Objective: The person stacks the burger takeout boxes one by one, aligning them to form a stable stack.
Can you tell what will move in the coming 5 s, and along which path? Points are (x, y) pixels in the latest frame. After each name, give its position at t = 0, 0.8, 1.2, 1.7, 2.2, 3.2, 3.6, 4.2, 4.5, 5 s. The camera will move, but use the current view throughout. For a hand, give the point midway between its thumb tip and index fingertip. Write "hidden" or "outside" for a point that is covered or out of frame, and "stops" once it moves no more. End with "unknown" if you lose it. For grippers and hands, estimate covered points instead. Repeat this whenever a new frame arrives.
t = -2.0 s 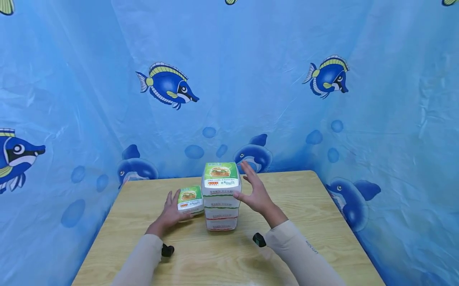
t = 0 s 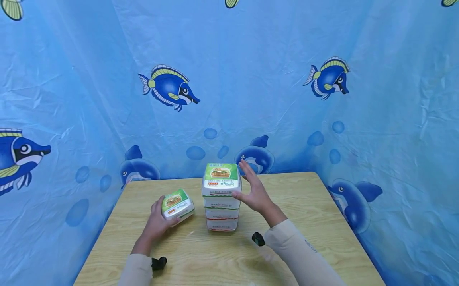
green and white burger box: (176, 207) (174, 176) (172, 168) (174, 163) (186, 157) (211, 158) (219, 160) stops
left hand: (175, 207) (168, 180) (166, 170) (168, 164) (180, 158) (205, 156) (214, 157) (216, 159) stops

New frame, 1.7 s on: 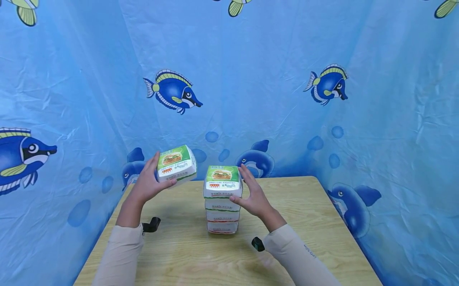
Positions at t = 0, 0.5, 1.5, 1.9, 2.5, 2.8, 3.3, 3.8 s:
green and white burger box: (176, 164) (189, 158) (213, 160) (222, 161) (224, 163) stops
left hand: (170, 165) (183, 160) (208, 157) (216, 159) (219, 160) stops

